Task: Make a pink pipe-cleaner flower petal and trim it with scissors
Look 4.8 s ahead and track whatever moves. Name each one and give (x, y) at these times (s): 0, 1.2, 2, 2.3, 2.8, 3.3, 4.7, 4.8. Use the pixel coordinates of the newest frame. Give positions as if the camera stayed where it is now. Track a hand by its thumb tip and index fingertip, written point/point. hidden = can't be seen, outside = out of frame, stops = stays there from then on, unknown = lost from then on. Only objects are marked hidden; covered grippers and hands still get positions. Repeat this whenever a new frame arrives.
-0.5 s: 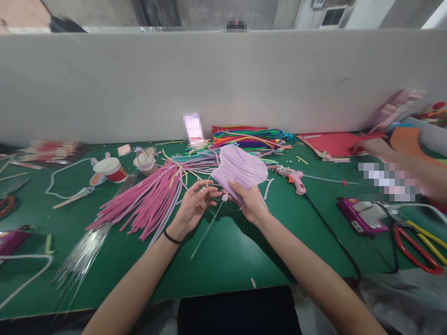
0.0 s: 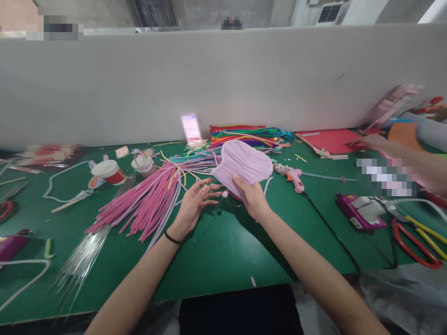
light pink pipe-cleaner petal piece with wire stem: (242, 166) (200, 169) (194, 166) (192, 164) (199, 170) (202, 174) (198, 173) (198, 173)
left hand: (211, 188)/(213, 181) (206, 186)/(205, 187) (203, 185)/(203, 186) (196, 184)/(197, 179) (203, 187)/(203, 176) (207, 188)/(208, 176) (211, 196)/(206, 177) (210, 194)/(205, 176)
right hand: (233, 177)/(232, 172) (223, 191)/(217, 189) (220, 194)/(217, 191) (228, 187)/(224, 178) (218, 202)/(216, 195) (218, 205)/(215, 200) (226, 188)/(225, 196) (226, 188)/(224, 195)

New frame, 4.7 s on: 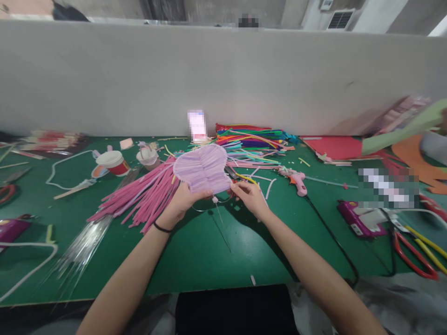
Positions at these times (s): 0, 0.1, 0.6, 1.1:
right hand: (231, 186)/(228, 194) (230, 186)/(228, 193) (225, 196)/(226, 182) (225, 198)/(225, 185)

